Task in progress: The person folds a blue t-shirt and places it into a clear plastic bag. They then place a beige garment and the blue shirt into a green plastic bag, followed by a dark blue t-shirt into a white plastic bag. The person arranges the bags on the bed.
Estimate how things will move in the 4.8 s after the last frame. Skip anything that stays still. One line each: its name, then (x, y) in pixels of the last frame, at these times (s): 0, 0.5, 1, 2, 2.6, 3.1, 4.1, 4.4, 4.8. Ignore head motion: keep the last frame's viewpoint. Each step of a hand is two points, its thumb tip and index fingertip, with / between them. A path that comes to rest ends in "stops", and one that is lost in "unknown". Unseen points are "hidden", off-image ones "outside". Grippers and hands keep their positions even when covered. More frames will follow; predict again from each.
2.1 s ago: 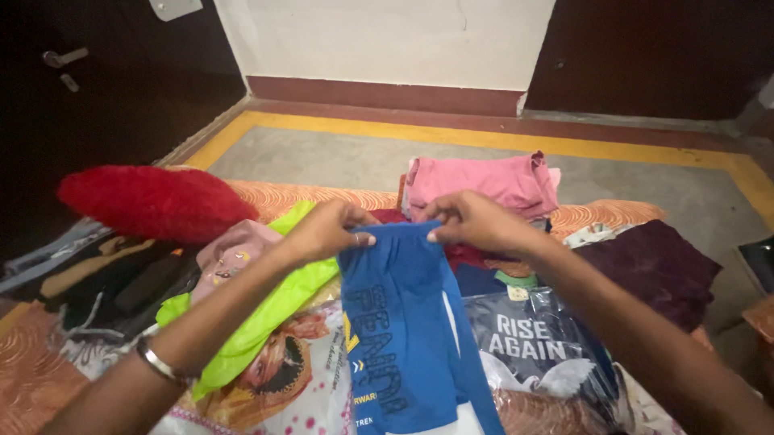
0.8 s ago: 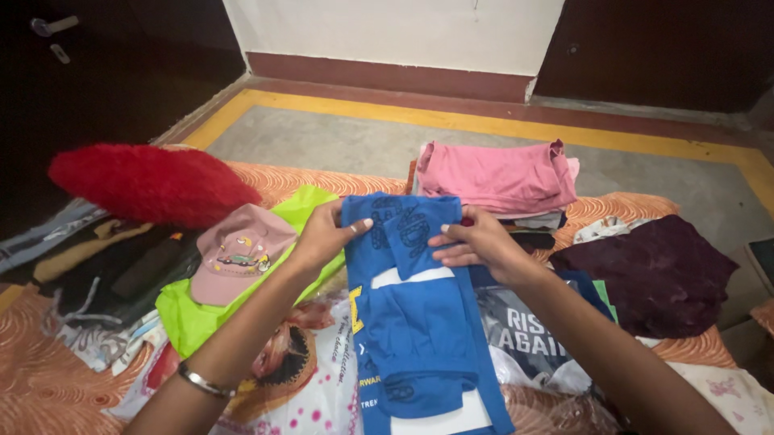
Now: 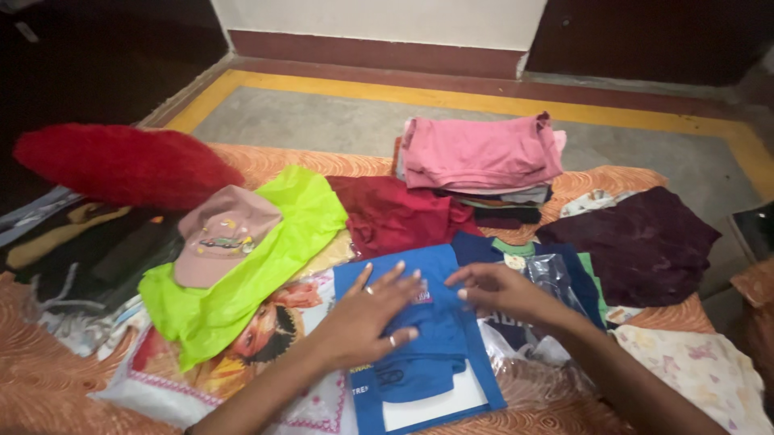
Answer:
blue t-shirt with cardboard insert and matching shorts: (417, 338) (420, 335) (447, 338) (637, 303) (596, 322) (602, 318) (594, 323) (580, 316) (580, 314)
clear plastic bag: (538, 338) (538, 338) (602, 272) (523, 314) (516, 308) (374, 276) (471, 246) stops
left hand: (416, 336)/(422, 286) (437, 304)/(437, 272) (422, 302)/(412, 289) (451, 255)/(454, 264) (463, 294)/(458, 283) (303, 224)/(293, 197) (603, 394)/(636, 376) (601, 429)/(629, 375) (587, 414)/(621, 385)
right hand: (461, 294)/(450, 287) (561, 301)/(558, 293) (628, 241)/(625, 239) (709, 257)/(714, 240) (649, 330)/(644, 319) (672, 316)/(658, 310) (661, 386)/(674, 347) (636, 367)/(639, 337) (671, 372)/(676, 346)

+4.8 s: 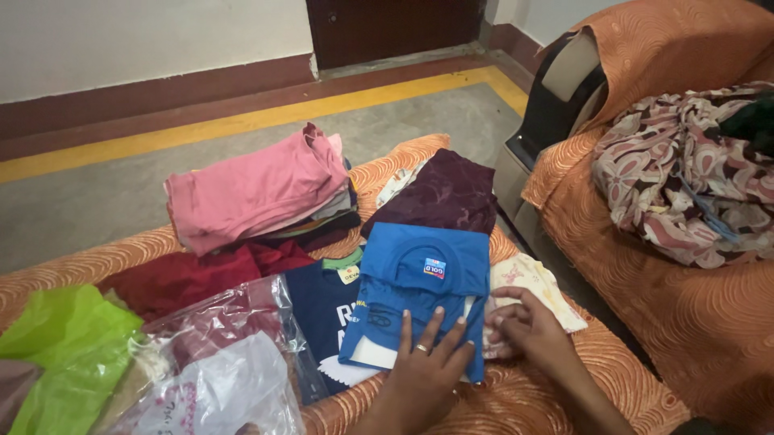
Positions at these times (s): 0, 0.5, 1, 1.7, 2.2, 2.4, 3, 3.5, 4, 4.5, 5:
blue t-shirt with cardboard insert and matching shorts: (418, 300) (408, 309) (412, 296) (428, 313) (438, 292) (432, 292) (433, 285) (434, 291) (421, 299) (417, 303) (428, 306)
left hand: (455, 387)/(468, 347) (420, 397)/(442, 370) (372, 346)/(418, 310) (364, 291)/(386, 255) (410, 197)/(413, 184) (407, 211)/(403, 183) (368, 351)/(363, 313) (343, 341)/(344, 321) (347, 379)/(360, 370) (375, 402)/(379, 390) (379, 251)/(394, 235)
right hand: (497, 315)/(495, 289) (472, 332)/(430, 294) (466, 324)/(419, 299) (475, 319)/(450, 295) (505, 206)/(496, 186) (515, 204)/(508, 184) (440, 387)/(436, 351) (434, 387)/(409, 323) (445, 393)/(420, 334) (436, 358)/(408, 316) (436, 250)/(430, 224)

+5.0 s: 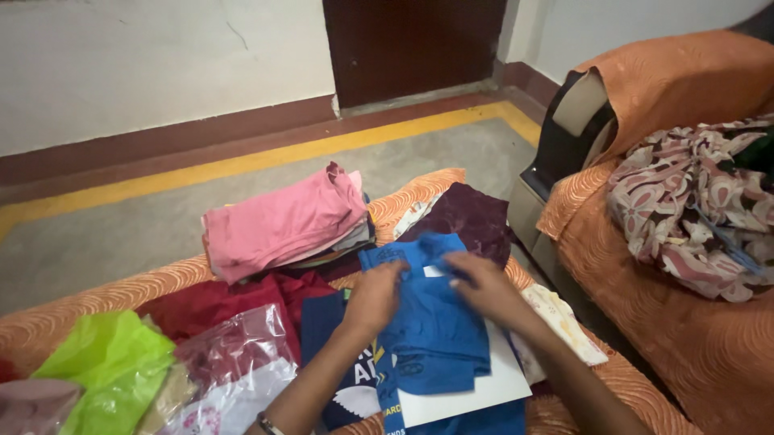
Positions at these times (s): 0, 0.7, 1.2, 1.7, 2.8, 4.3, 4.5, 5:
blue t-shirt with cardboard insert and matching shorts: (441, 338) (422, 329) (420, 327) (438, 337) (432, 345) (427, 359) (427, 361) (421, 317)
left hand: (394, 282)/(409, 267) (297, 283)/(300, 273) (308, 282)/(302, 273) (377, 270)/(377, 251) (362, 370)/(349, 339) outside outside (350, 329)/(352, 321)
right hand: (450, 282)/(444, 256) (456, 422)/(415, 350) (422, 383)/(405, 335) (509, 268)/(511, 250) (456, 282)/(452, 271) outside/(502, 430) outside/(488, 421) (503, 318)/(497, 296)

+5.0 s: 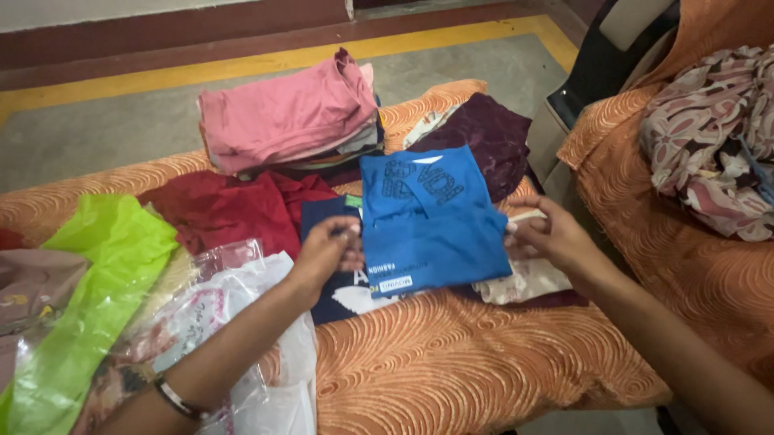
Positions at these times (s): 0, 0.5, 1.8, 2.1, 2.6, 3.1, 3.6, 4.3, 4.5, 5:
blue t-shirt with cardboard insert and matching shorts: (432, 224) (438, 223) (436, 245) (443, 244) (424, 236) (450, 237) (432, 250) (439, 238) (429, 229) (410, 246)
clear plastic bag: (163, 332) (163, 332) (149, 370) (199, 344) (147, 363) (183, 349) (214, 349) (205, 361) (196, 369) (184, 372)
left hand: (359, 230)/(361, 224) (392, 250)/(390, 211) (267, 317)/(238, 293) (331, 364)/(311, 292) (167, 337)/(194, 294) (245, 258)/(236, 221) (289, 294)/(312, 272) (301, 313)/(318, 300) (307, 337)/(312, 321) (302, 348)/(302, 337)
right hand: (517, 228)/(513, 207) (494, 243)/(497, 221) (459, 274)/(452, 246) (463, 272)/(468, 248) (448, 262)/(442, 241) (470, 263)/(472, 238) (448, 287)/(453, 259) (447, 277)/(455, 242) (423, 275)/(438, 246) (395, 302)/(417, 264)

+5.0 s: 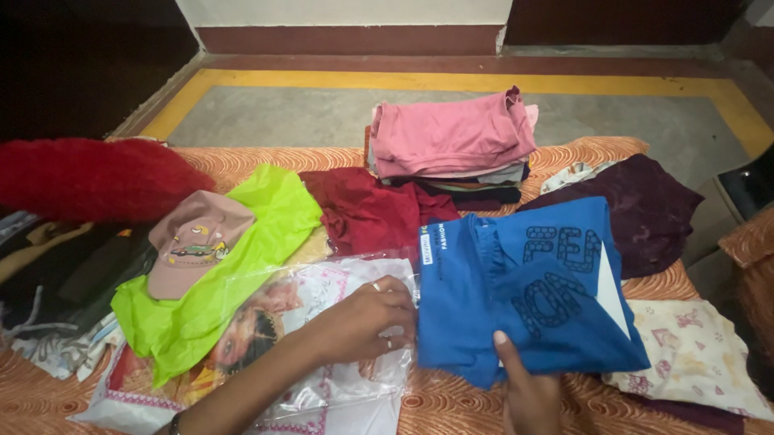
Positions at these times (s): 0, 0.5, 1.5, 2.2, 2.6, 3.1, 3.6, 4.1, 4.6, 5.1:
blue t-shirt with cardboard insert and matching shorts: (526, 290) (519, 324) (478, 310) (476, 310) (468, 303) (450, 304) stops
clear plastic bag: (317, 332) (318, 337) (302, 332) (300, 332) (291, 316) (276, 282) (272, 286) (334, 301) (329, 302) (302, 316)
left hand: (404, 349)/(406, 339) (401, 297)/(395, 269) (387, 306)/(397, 273) (372, 359)/(386, 338) (366, 332)/(372, 327) (340, 318)/(351, 306) (343, 326)/(349, 309) (362, 319)/(348, 318) (370, 309)/(354, 293) (352, 327)/(346, 296)
right hand: (497, 340)/(526, 309) (497, 380)/(503, 357) (470, 411)/(480, 425) (425, 396)/(411, 353) (415, 373)/(398, 339) (375, 351)/(374, 324) (382, 332)/(382, 313) (379, 337)/(380, 317) (388, 324)/(394, 303) (371, 339)/(370, 323)

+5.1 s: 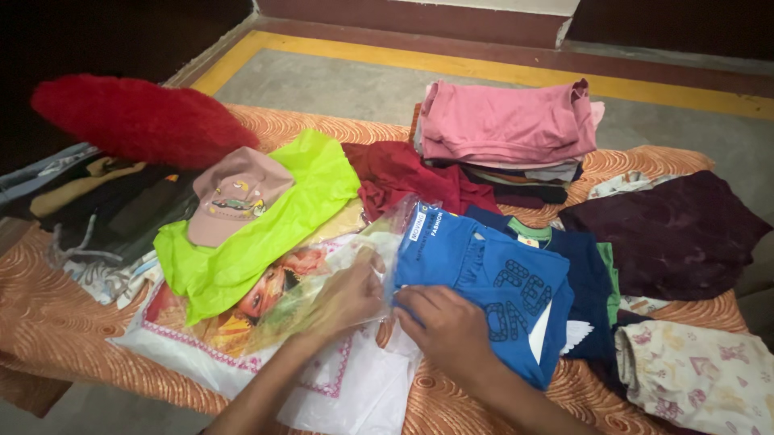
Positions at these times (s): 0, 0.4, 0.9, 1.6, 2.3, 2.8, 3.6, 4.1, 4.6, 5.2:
blue t-shirt with cardboard insert and matching shorts: (481, 288) (485, 285) (493, 283) (479, 302) (441, 310) (432, 299) (438, 304) (439, 307) (446, 310) (442, 314)
clear plastic bag: (333, 280) (338, 273) (352, 266) (328, 278) (334, 262) (333, 268) (333, 272) (318, 260) (305, 257) (299, 228)
left hand: (378, 299)/(375, 268) (376, 294)/(379, 272) (397, 290)/(391, 261) (431, 214)/(444, 190) (397, 209)/(399, 202) (400, 215)/(403, 202) (398, 245)/(394, 212) (385, 251)/(382, 227) (392, 268)/(386, 235) (396, 237)/(389, 231)
right hand: (400, 312)/(400, 297) (404, 313)/(396, 291) (409, 321)/(412, 307) (490, 248)/(488, 235) (459, 260)/(454, 247) (430, 237)/(440, 235) (427, 242)/(436, 233) (428, 247)/(437, 228) (427, 249)/(430, 228) (418, 238)/(433, 229)

